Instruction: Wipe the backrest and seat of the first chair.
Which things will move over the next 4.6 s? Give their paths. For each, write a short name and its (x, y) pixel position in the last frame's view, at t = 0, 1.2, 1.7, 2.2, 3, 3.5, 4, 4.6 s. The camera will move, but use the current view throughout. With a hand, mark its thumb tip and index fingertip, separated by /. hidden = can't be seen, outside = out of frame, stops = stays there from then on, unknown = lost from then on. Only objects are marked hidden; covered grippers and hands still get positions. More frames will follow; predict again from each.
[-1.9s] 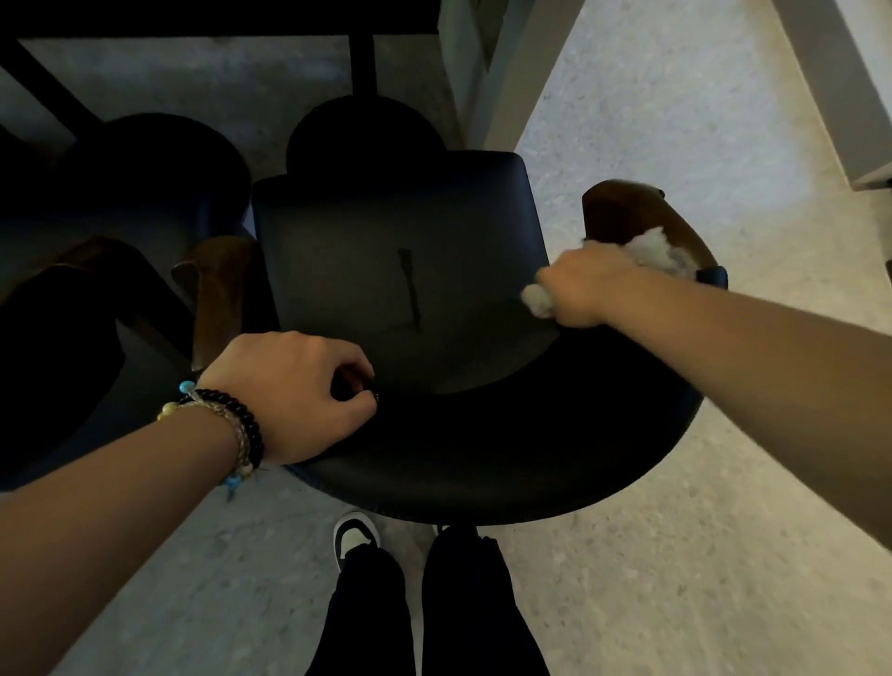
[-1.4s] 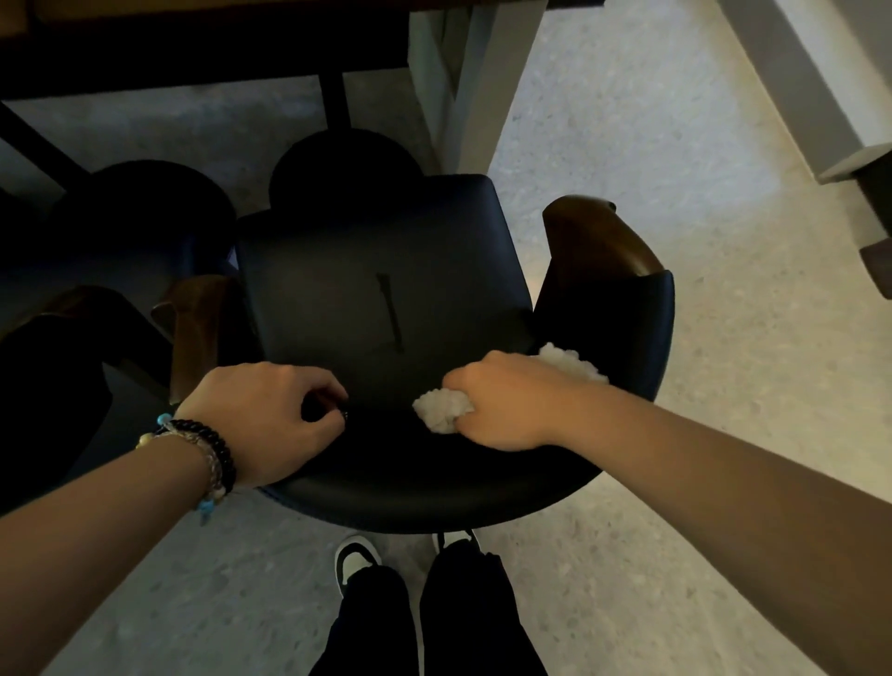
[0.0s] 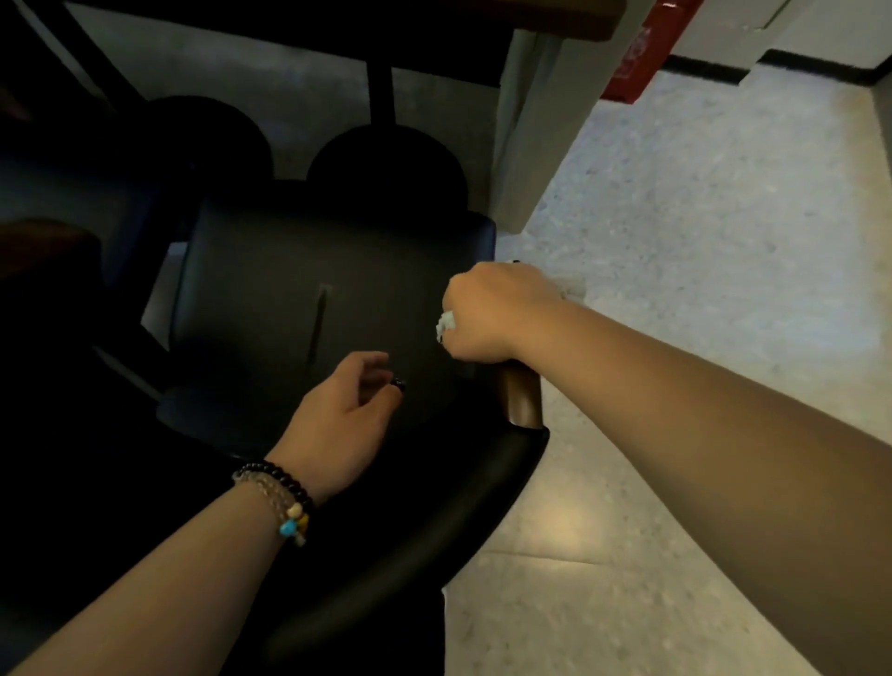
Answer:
gray cleaning cloth: (447, 326) (530, 368) (554, 418) (581, 474) (491, 240) (352, 311) (336, 346) (315, 348)
right hand: (441, 326)/(465, 327) (515, 297)/(490, 318) unknown

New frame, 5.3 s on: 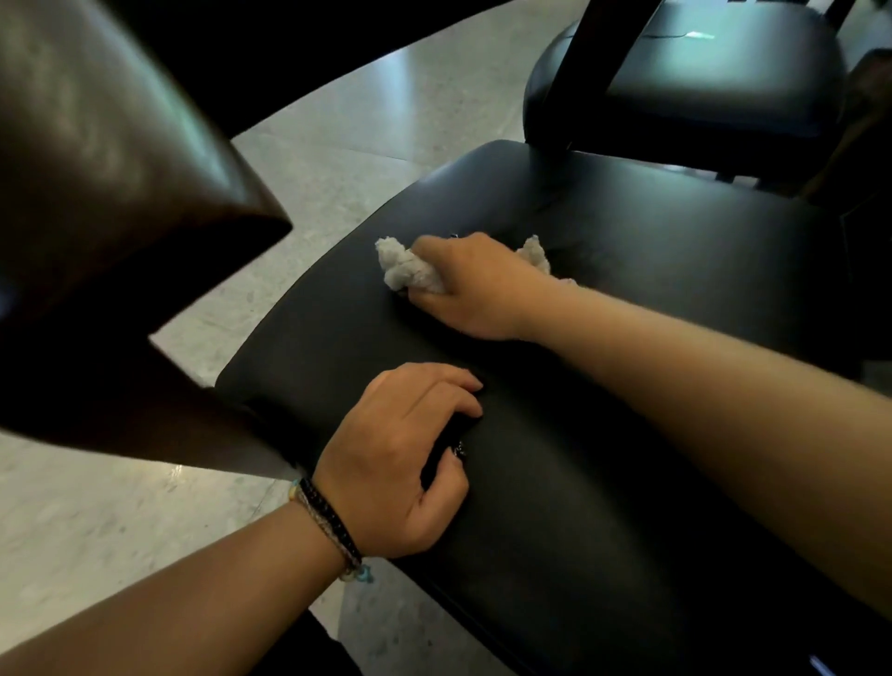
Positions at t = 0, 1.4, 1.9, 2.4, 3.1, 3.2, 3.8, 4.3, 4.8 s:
gray cleaning cloth: (415, 269) (562, 178) (488, 248) (471, 294) (425, 405) (479, 319) (617, 402) (619, 312) (551, 302)
left hand: (451, 443)/(473, 409) (451, 443)/(474, 414) (451, 434)/(472, 409) (387, 409)/(392, 364) (342, 388)/(329, 327) (338, 354)/(324, 310) (448, 343)/(428, 304) (458, 331)/(455, 283) (493, 325)/(481, 281)
right hand: (410, 291)/(422, 280) (576, 184)/(582, 176) (485, 248)/(495, 243) (472, 306)/(481, 300) (441, 431)/(416, 396) (504, 334)/(488, 307) (648, 433)/(611, 398) (652, 339)/(647, 319) (577, 323)/(569, 301)

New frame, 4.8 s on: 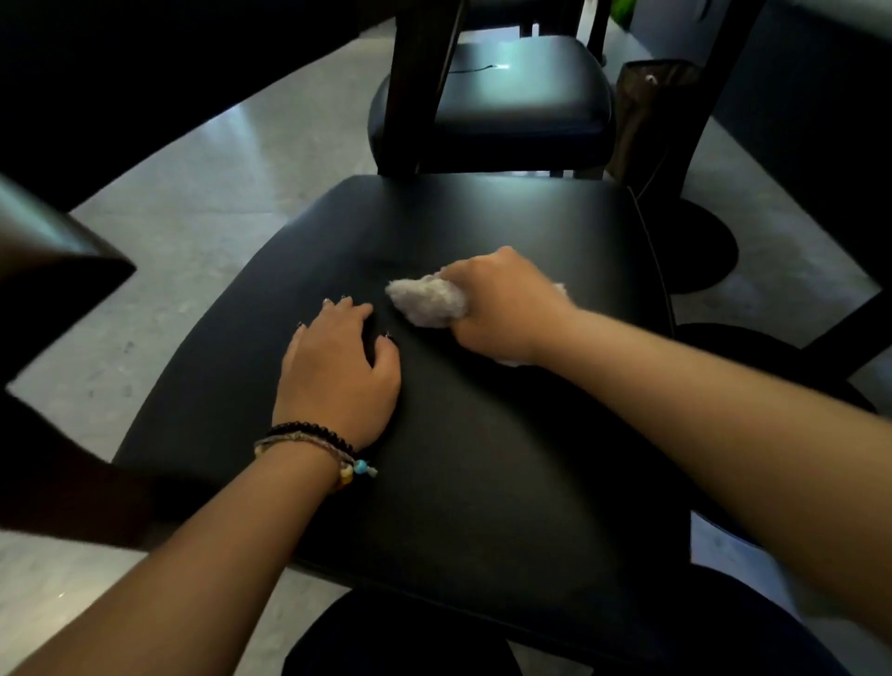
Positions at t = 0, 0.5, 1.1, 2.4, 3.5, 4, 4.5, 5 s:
gray cleaning cloth: (432, 300) (399, 282) (356, 265) (400, 249) (416, 262) (417, 276) (460, 220) (520, 168)
right hand: (458, 311)/(447, 296) (420, 302)/(418, 293) (367, 278)/(371, 275) (417, 260)/(413, 254) (431, 270)/(424, 261) (445, 284)/(430, 275) (468, 232)/(471, 227) (524, 179)/(541, 174)

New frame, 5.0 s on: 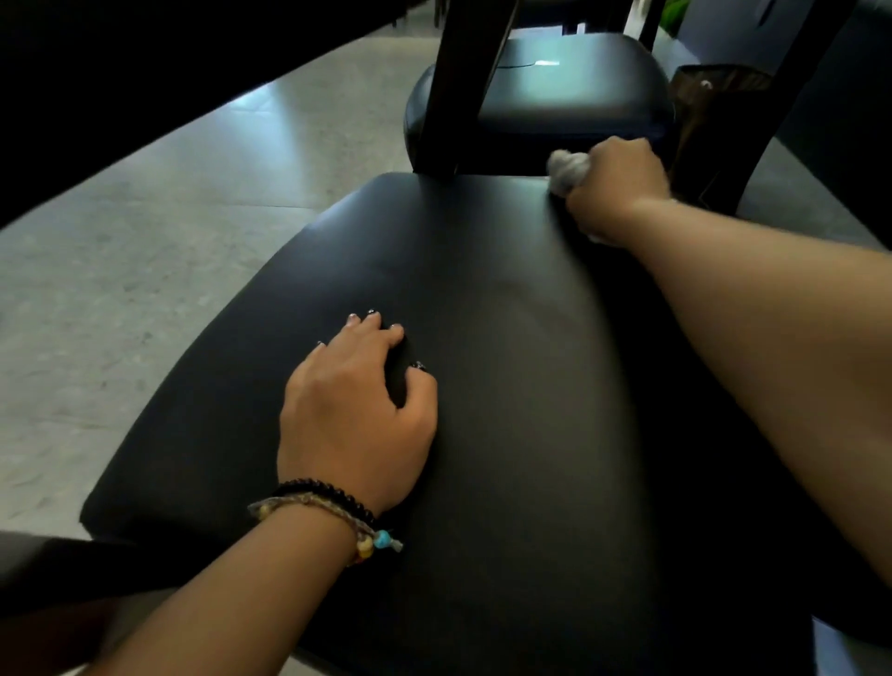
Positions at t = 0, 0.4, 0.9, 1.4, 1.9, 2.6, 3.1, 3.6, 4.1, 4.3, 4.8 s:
gray cleaning cloth: (571, 176) (681, 188) (783, 343) (794, 394) (865, 564) (811, 481) (806, 397) (732, 217) (743, 259) (779, 356) outside
left hand: (416, 363)/(399, 321) (410, 365)/(391, 321) (404, 366)/(386, 323) (700, 490)/(676, 388) (712, 500)/(681, 395) (703, 490)/(654, 412) (711, 396)/(683, 321) (726, 397)/(695, 325) (706, 387)/(683, 316) (699, 388)/(679, 318) (691, 388)/(669, 344)
right hand: (575, 188)/(594, 183) (682, 202)/(683, 207) (777, 345)/(752, 361) (772, 405)/(741, 410) (750, 545)/(720, 536) (791, 470)/(770, 471) (786, 439)/(809, 383) (715, 238)/(712, 221) (721, 251)/(715, 257) (765, 367)/(745, 359) outside/(815, 614)

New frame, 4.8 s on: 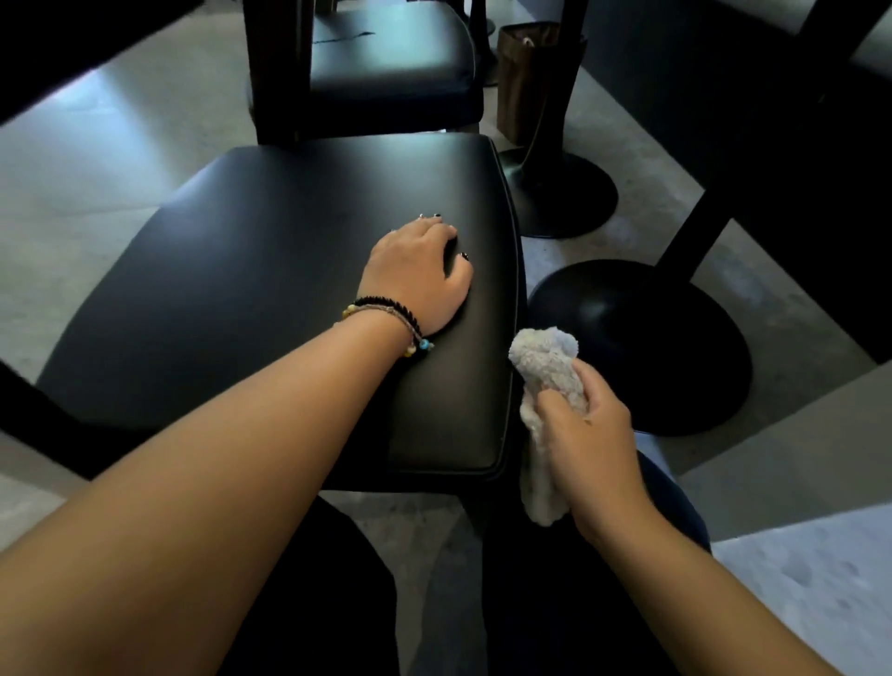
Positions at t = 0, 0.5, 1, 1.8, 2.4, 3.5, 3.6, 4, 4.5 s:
gray cleaning cloth: (544, 397) (454, 362) (22, 591) (370, 498) (407, 462) (376, 412) (367, 404) (440, 298) (440, 258)
left hand: (461, 253)/(453, 232) (430, 362)/(392, 310) (91, 544)/outside (420, 491)/(405, 492) (365, 433)/(357, 416) (267, 352)/(277, 347) (264, 343)/(276, 337) (303, 251)/(322, 250) (372, 282)/(356, 246)
right hand: (539, 393)/(528, 357) (452, 317)/(448, 340) (301, 345)/(286, 342) (378, 317)/(359, 323) (433, 381)/(397, 358) (401, 520)/(401, 439) (380, 495)/(349, 381) (476, 317)/(448, 266) (439, 302)/(427, 256)

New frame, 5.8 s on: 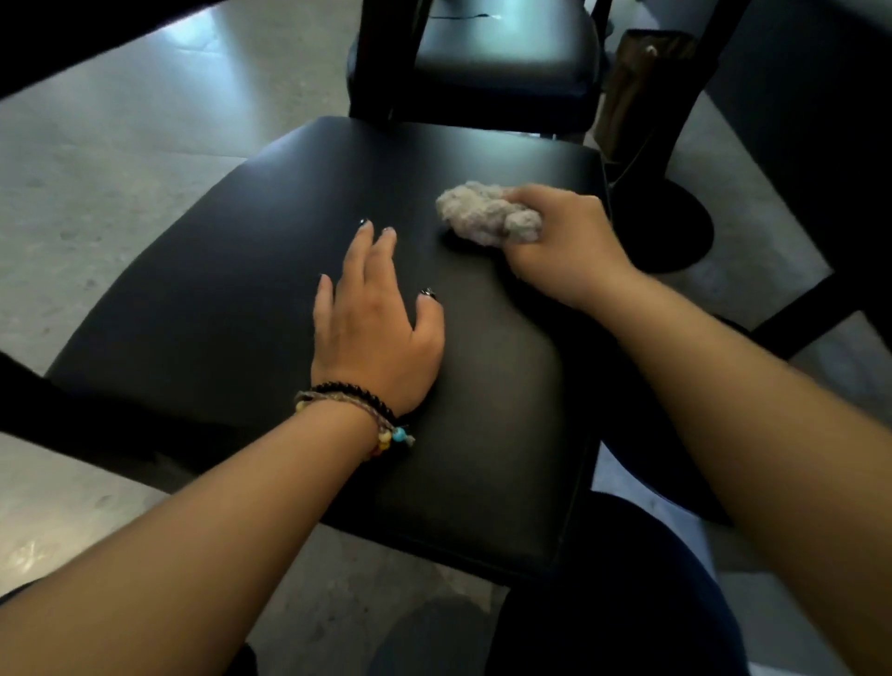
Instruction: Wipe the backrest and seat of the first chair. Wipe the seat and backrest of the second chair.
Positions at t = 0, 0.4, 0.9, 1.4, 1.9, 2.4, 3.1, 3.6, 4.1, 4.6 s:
gray cleaning cloth: (491, 216) (501, 460) (600, 360) (533, 284) (524, 302) (587, 271) hidden hidden hidden hidden
left hand: (428, 290)/(389, 222) (426, 288)/(409, 245) (472, 324)/(466, 274) (440, 332)/(440, 249) (445, 350)/(438, 277) (490, 270)/(442, 177) unknown
right hand: (509, 236)/(498, 202) (508, 530)/(503, 450) (589, 389)/(605, 325) (528, 330)/(549, 265) (498, 361)/(527, 292) (601, 310)/(640, 239) unknown

